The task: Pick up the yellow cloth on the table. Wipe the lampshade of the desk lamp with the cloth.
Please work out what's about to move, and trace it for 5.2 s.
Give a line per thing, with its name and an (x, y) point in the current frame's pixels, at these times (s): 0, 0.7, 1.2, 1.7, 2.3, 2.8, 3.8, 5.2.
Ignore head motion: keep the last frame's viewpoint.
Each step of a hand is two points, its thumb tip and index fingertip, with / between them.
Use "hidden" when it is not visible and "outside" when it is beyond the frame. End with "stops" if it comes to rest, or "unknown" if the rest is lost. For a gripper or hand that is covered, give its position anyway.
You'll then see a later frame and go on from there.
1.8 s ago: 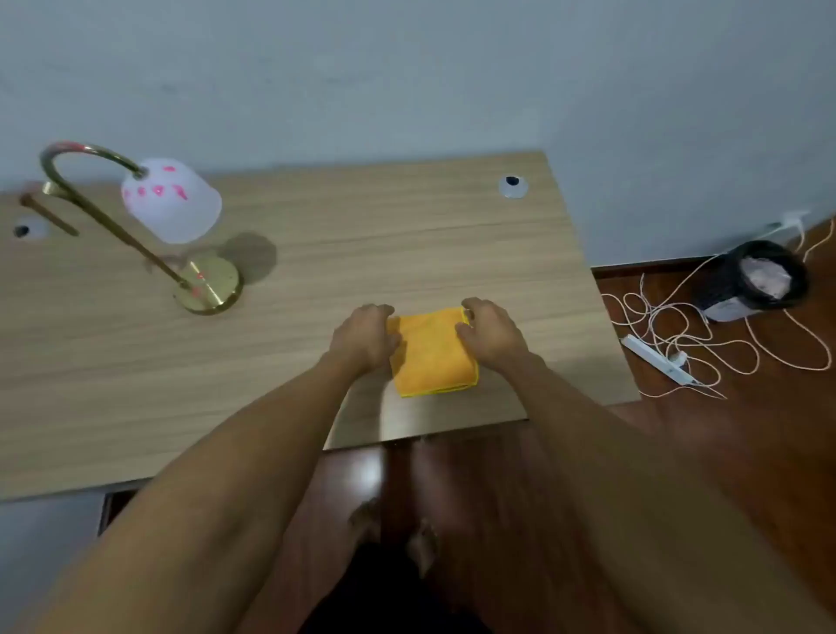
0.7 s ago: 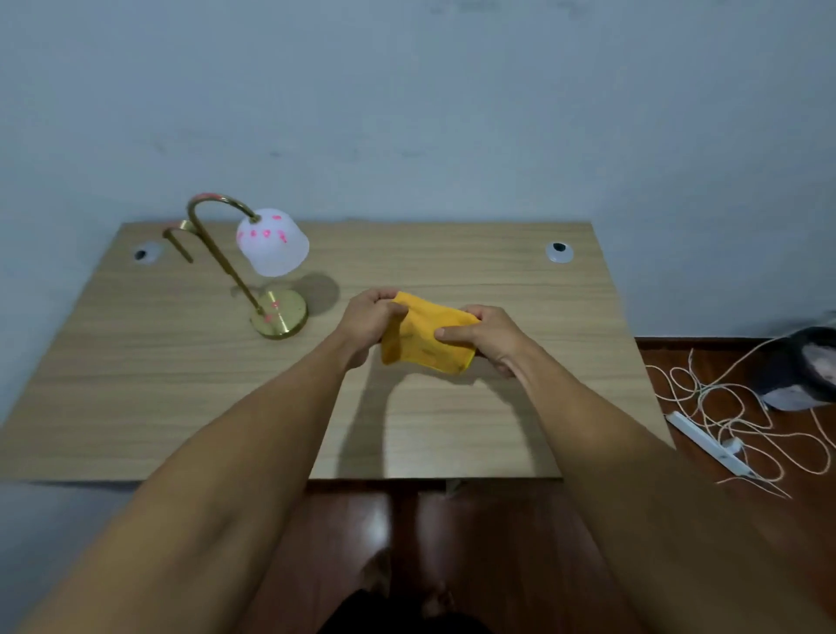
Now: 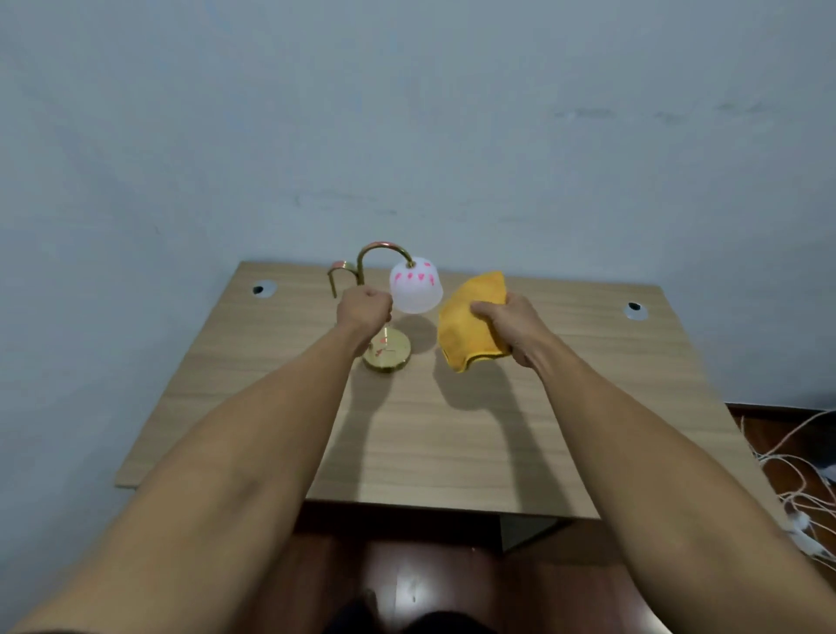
yellow cloth: (470, 322) (420, 248) (425, 258) (429, 265) (430, 280) (429, 282) (421, 281) (421, 292)
left hand: (385, 305)/(390, 307) (367, 269)/(369, 278) (367, 278)/(365, 293) stops
right hand: (472, 307)/(477, 302) (416, 246)/(413, 244) (424, 263)/(415, 256) (422, 268)/(425, 255) (416, 286)/(429, 276) (408, 292)/(429, 277) (395, 306)/(413, 282) (409, 304)/(411, 283)

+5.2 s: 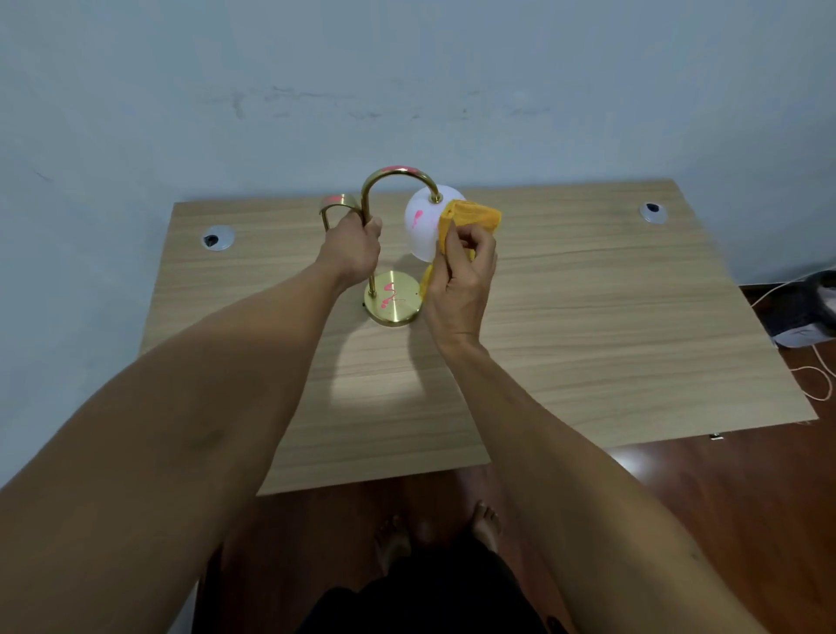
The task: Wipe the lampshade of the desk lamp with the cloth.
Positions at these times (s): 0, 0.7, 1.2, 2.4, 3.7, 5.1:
yellow cloth: (462, 231) (453, 221) (447, 224) (462, 235) (473, 206) (471, 231)
right hand: (447, 250)/(446, 220) (458, 269)/(438, 218) (443, 268)/(420, 228) (453, 273)/(427, 250) (483, 207)/(466, 198) (465, 252)/(462, 228)

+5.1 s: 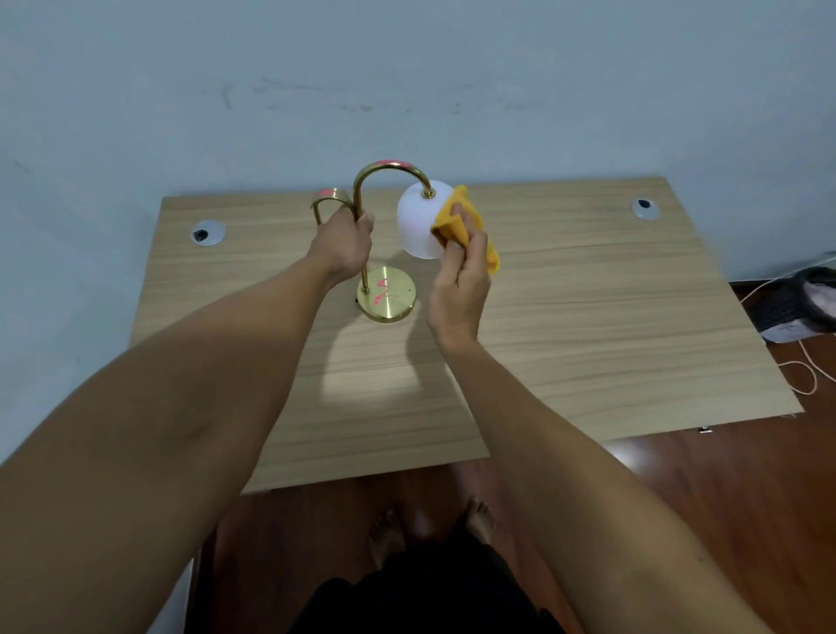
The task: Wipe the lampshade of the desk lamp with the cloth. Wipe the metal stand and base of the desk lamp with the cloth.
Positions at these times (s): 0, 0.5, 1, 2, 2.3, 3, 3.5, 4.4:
yellow cloth: (464, 225) (452, 242) (434, 249) (446, 204) (438, 209) (494, 177) (438, 184) (390, 181)
right hand: (457, 246)/(455, 221) (437, 273)/(441, 233) (413, 276)/(409, 237) (439, 232)/(442, 198) (420, 244)/(420, 212) (515, 181)/(504, 176) (399, 183)/(389, 163) (414, 187)/(382, 160)

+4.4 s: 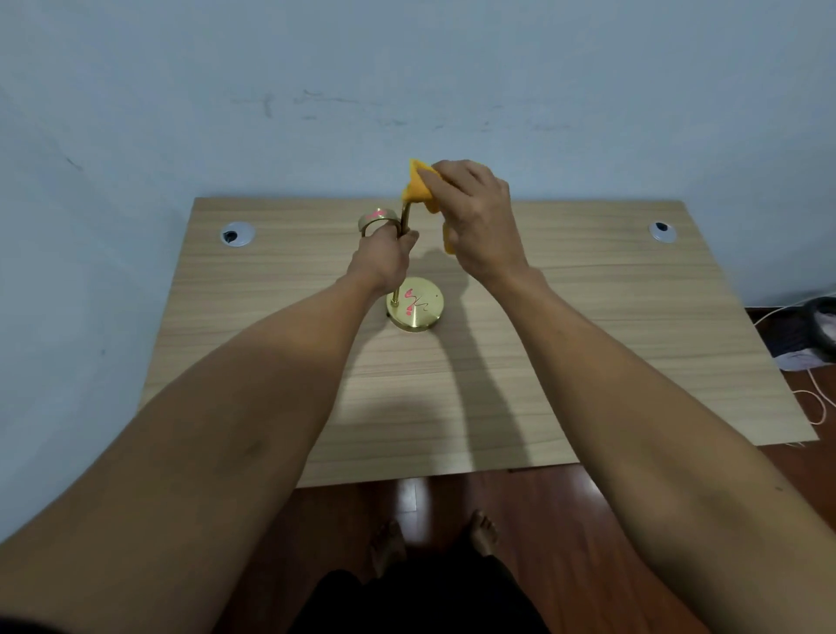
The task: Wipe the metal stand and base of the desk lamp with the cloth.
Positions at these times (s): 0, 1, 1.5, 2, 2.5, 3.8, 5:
yellow cloth: (428, 193) (459, 185) (460, 186) (463, 186) (481, 200) (426, 202) (421, 264)
left hand: (413, 229)/(406, 241) (411, 232)/(408, 243) (411, 231)/(406, 241) (414, 230)/(406, 242) (367, 255)/(353, 250) (367, 247)/(375, 256) (365, 243)/(370, 253)
right hand: (452, 200)/(422, 174) (458, 210)/(433, 181) (456, 211)/(431, 179) (469, 220)/(440, 181) (495, 209)/(481, 177) (439, 210)/(434, 170) (438, 256)/(429, 240)

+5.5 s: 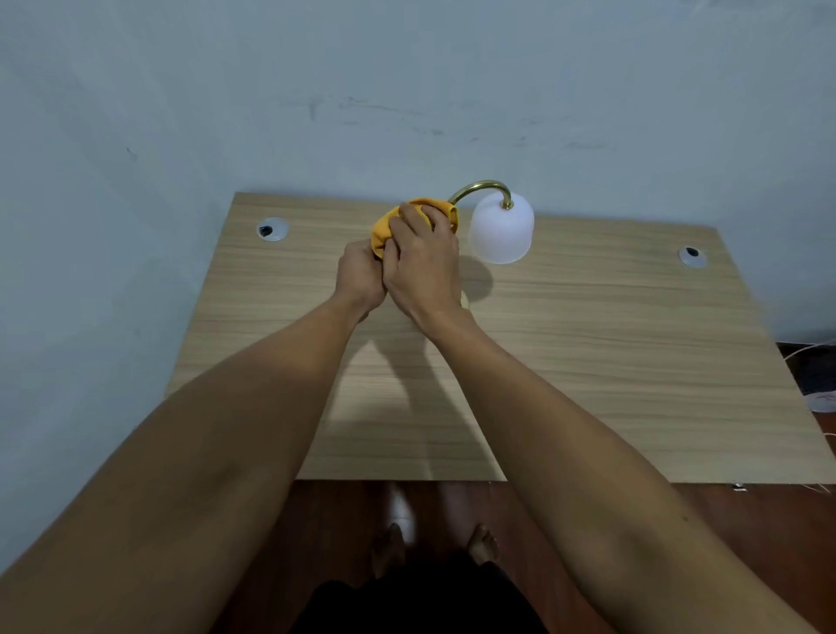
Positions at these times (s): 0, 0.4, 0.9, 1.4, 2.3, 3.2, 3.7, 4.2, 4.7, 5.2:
yellow cloth: (411, 222) (419, 242) (421, 230) (439, 280) (445, 247) (429, 264) (452, 288) (478, 324) (467, 305) (457, 289)
left hand: (389, 265)/(387, 275) (393, 270)/(406, 265) (403, 263)/(410, 256) (408, 259)/(409, 259) (408, 259)/(408, 259) (409, 258)/(414, 257) (409, 261)/(407, 256) (418, 297)/(416, 295) (432, 292)/(427, 285) (431, 290)/(428, 286)
right hand: (398, 241)/(393, 234) (418, 248)/(410, 239) (425, 244)/(414, 226) (454, 262)/(450, 252) (459, 227)/(455, 223) (435, 234)/(442, 234) (461, 271)/(457, 265) (496, 302)/(493, 312) (486, 266)/(489, 263) (431, 306)/(432, 283)

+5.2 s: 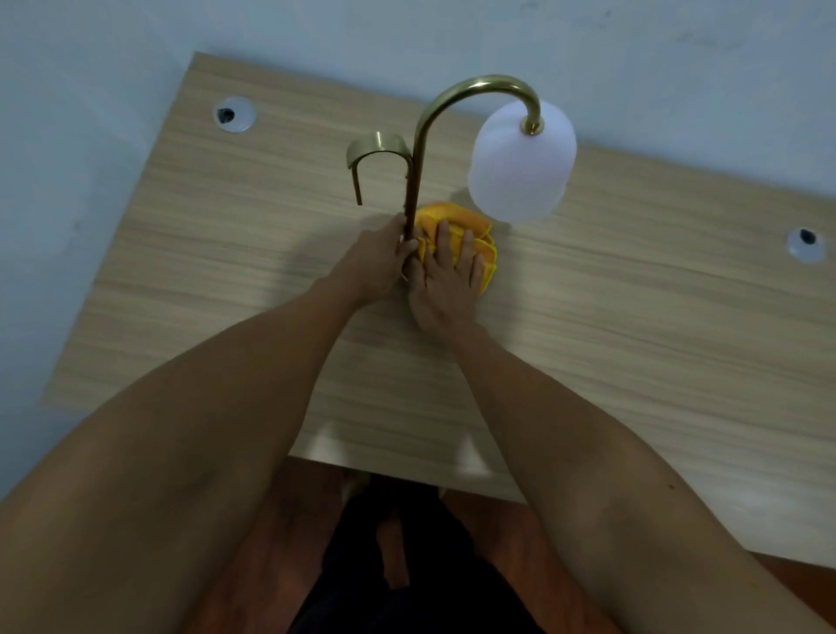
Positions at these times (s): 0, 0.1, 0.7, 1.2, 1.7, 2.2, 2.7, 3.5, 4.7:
yellow cloth: (455, 241) (453, 242) (445, 251) (447, 254) (445, 263) (443, 268) (457, 252) (471, 241) (453, 231)
right hand: (414, 259)/(423, 226) (411, 273)/(419, 232) (417, 271)/(423, 236) (418, 291)/(418, 259) (456, 286)/(443, 276) (418, 300)/(418, 258) (466, 274)/(460, 269) (460, 252)/(463, 229) (438, 255)/(443, 227)

